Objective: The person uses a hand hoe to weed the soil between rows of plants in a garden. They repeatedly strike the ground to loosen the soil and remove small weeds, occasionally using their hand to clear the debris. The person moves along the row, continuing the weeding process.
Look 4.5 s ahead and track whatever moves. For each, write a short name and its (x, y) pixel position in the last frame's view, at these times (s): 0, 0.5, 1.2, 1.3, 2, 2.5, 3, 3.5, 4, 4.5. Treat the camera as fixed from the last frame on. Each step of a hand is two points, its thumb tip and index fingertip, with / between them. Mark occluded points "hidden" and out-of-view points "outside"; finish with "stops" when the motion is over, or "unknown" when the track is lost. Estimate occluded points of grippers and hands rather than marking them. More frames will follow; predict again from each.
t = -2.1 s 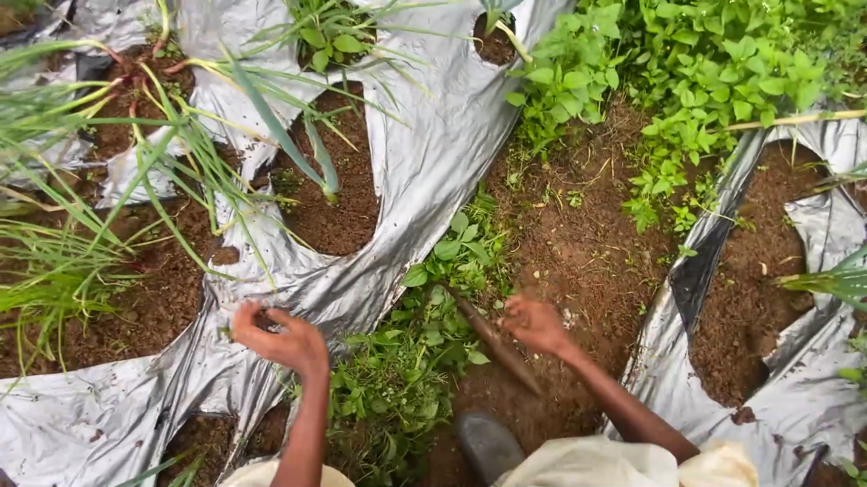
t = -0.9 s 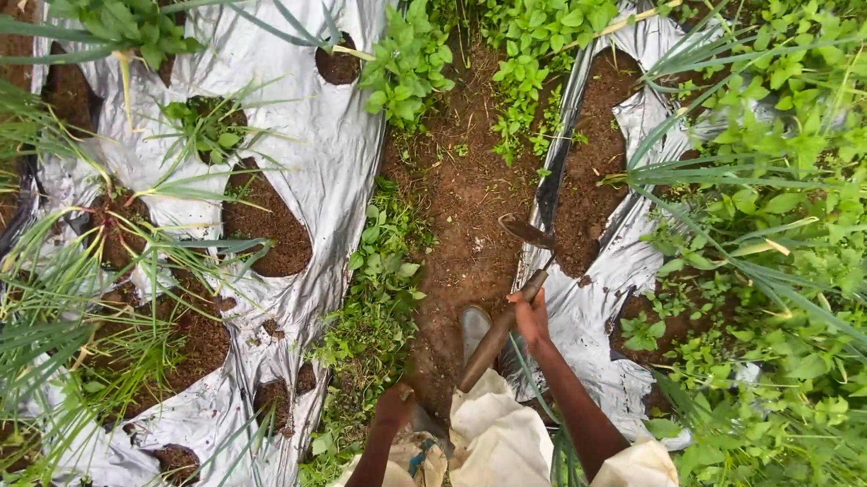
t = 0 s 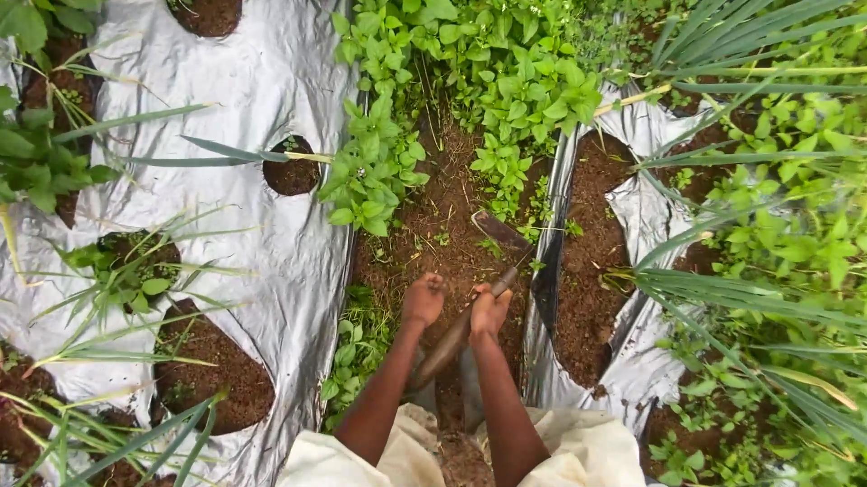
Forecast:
wooden-handled hand hoe: (485, 299) (434, 268) (437, 272) (424, 288) (437, 266) (433, 275) (446, 275) (436, 306) (433, 287) (463, 279)
left hand: (447, 291)/(446, 284) (447, 217)/(444, 211) (344, 318)/(344, 316) (357, 310)/(355, 299) (390, 275)/(396, 266) (381, 287)/(388, 281) (381, 262)/(386, 238) (373, 277)/(374, 276) (381, 281)/(380, 269) (395, 278)/(424, 255)
right hand: (485, 289)/(509, 291) (434, 256)/(446, 260) (431, 256)/(453, 251) (414, 277)/(437, 275) (433, 252)/(450, 243) (424, 266)/(429, 259) (436, 272)/(440, 267) (424, 298)/(429, 298) (424, 279)/(429, 275) (456, 270)/(461, 268)

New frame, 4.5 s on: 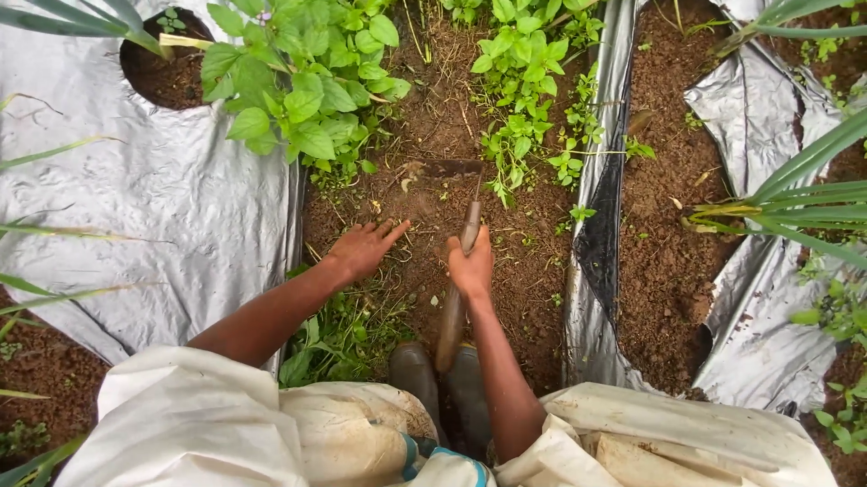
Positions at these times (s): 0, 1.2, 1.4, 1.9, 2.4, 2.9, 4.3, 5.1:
wooden-handled hand hoe: (465, 253) (418, 276) (430, 264) (441, 262) (413, 285) (434, 287) (456, 266) (428, 277)
left hand: (365, 260)/(406, 224) (342, 267)/(345, 248) (343, 278)/(350, 258) (341, 281)/(346, 272) (381, 265)/(391, 237) (380, 293)/(370, 278) (397, 262)/(414, 237) (385, 258)/(406, 252)
right hand: (453, 240)/(462, 238) (403, 266)/(408, 261) (417, 256)/(422, 249) (422, 254)/(427, 247) (403, 276)/(416, 273) (424, 275)/(432, 275) (446, 255)/(455, 258) (417, 271)/(425, 272)

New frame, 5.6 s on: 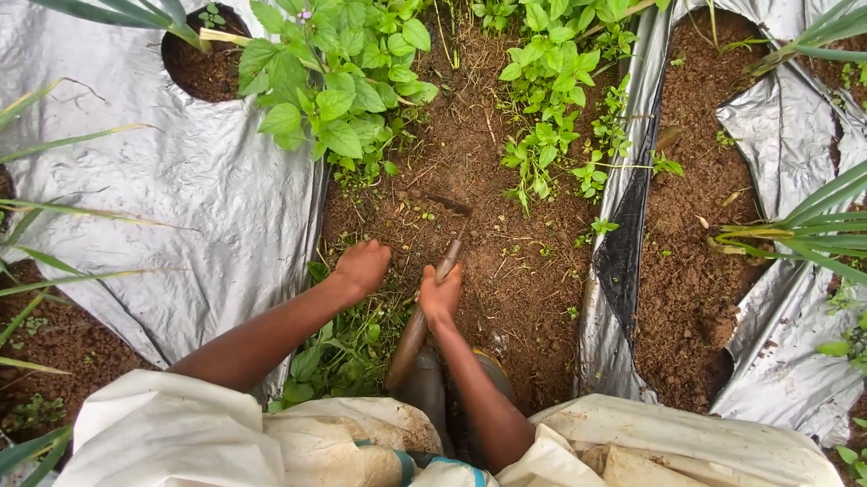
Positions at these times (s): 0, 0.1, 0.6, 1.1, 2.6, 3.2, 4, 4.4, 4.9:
wooden-handled hand hoe: (436, 281) (430, 283) (433, 270) (460, 259) (414, 233) (428, 231) (403, 240) (413, 236) (436, 229)
small broad-leaved weed sprig: hidden hidden hidden hidden (258, 195) (258, 202) (260, 203) (264, 209) (325, 308)
left hand: (374, 265)/(378, 268) (375, 268)/(376, 270) (393, 213)/(393, 215) (364, 226)/(359, 212) (319, 193)/(323, 190) (316, 204)/(324, 188) (321, 210)/(326, 192) (325, 215)/(331, 201) (377, 276)/(378, 274)
right hand: (429, 270)/(437, 270) (417, 275)/(429, 272) (414, 282)/(424, 274) (446, 261)/(450, 258) (407, 215)/(410, 217) (423, 207)/(424, 205) (391, 233)/(391, 234) (402, 228)/(402, 227) (427, 211)/(429, 211)

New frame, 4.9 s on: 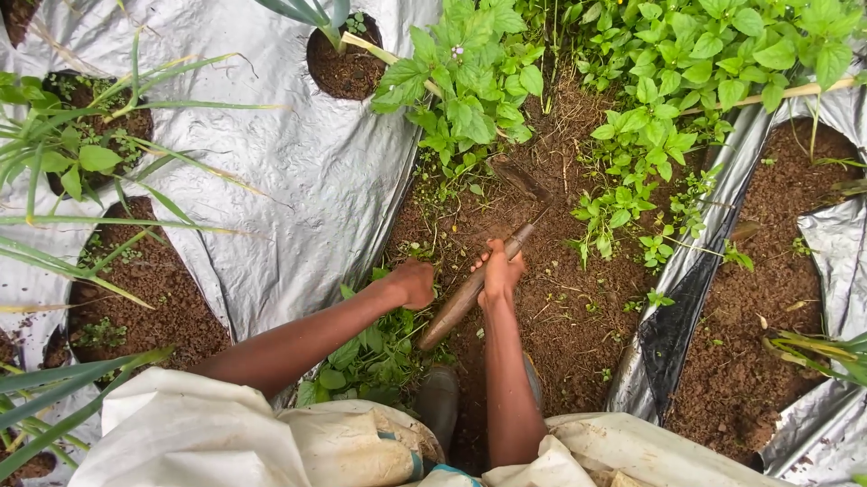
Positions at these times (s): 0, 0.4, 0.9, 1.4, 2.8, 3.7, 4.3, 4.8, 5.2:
wooden-handled hand hoe: (494, 264) (495, 262) (490, 264) (482, 262) (505, 272) (496, 276) (489, 279) (507, 277) (495, 282)
small broad-leaved weed sprig: (368, 311) (387, 351) hidden hidden hidden hidden hidden hidden hidden
small clump of wilted weeds: hidden hidden hidden hidden (462, 186) (442, 215) (431, 209) (424, 211) (422, 210)
left hand: (425, 293)/(424, 290) (425, 328)/(411, 337) (435, 211)/(435, 211) (430, 246)/(423, 252) (433, 239)/(445, 227) (419, 230)/(432, 203) (416, 227)/(421, 194) (407, 225)/(412, 206) (407, 231)/(410, 222)
right hand: (490, 245)/(492, 245) (490, 245)/(492, 247) (481, 247)/(482, 250) (474, 246)/(476, 249) (495, 257)/(496, 259) (485, 265)/(485, 266) (480, 268)/(479, 273) (500, 265)/(498, 267) (488, 270)/(488, 272)

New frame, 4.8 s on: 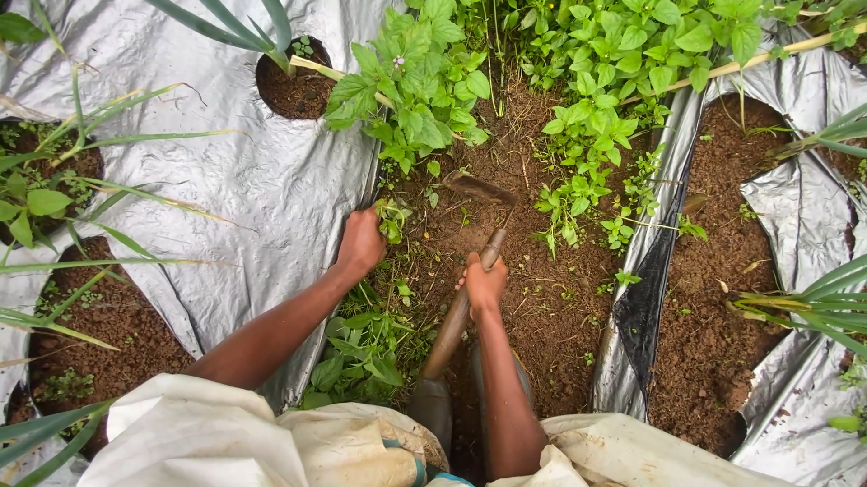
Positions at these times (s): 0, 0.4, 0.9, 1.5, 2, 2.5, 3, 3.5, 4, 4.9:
wooden-handled hand hoe: (480, 271) (469, 277) (469, 279) (460, 282) (476, 269) (477, 263) (478, 266) (472, 268) (485, 248) (561, 139)
small clump of wilted weeds: (392, 218) (390, 216) (387, 214) (386, 215) (381, 216) (374, 223) (392, 243) hidden hidden hidden
left hand: (377, 233)/(379, 215) (377, 238)/(379, 230) (380, 241)/(379, 221) (377, 242)/(377, 225) (368, 243)/(367, 217) (361, 254)/(364, 229) (370, 271)/(378, 265) (377, 293)/(377, 287) (443, 228)/(451, 214) (495, 79)/(486, 79)
right hand: (471, 259)/(470, 261) (460, 266)/(461, 268) (459, 270)/(460, 271) (448, 274)/(450, 277) (466, 259)/(465, 259) (467, 255)/(465, 254) (469, 255)/(470, 260) (464, 259)/(466, 264) (485, 235)/(486, 237) (558, 115)/(570, 132)

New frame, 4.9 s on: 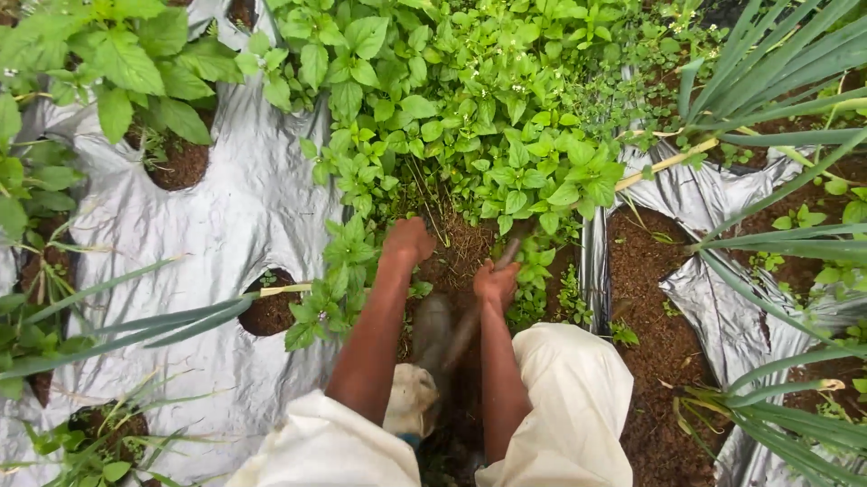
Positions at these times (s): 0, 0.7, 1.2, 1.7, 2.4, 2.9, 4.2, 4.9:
wooden-handled hand hoe: (493, 277) (491, 242) (498, 257) (500, 244) (505, 277) outside hidden hidden
large bunch of leafy flowering weeds: (485, 142) (485, 142) (504, 142) (510, 137) (494, 95) outside hidden hidden
left hand: (425, 244)/(421, 241) (473, 209)/(442, 198) (481, 233)/(468, 213) (484, 218)/(453, 192) (444, 234)/(434, 202) (396, 409)/(362, 314) unknown
right hand: (484, 262)/(501, 266) (481, 227)/(491, 239) (493, 241)/(494, 247) (492, 225)/(492, 236) (489, 263)/(486, 265) outside unknown

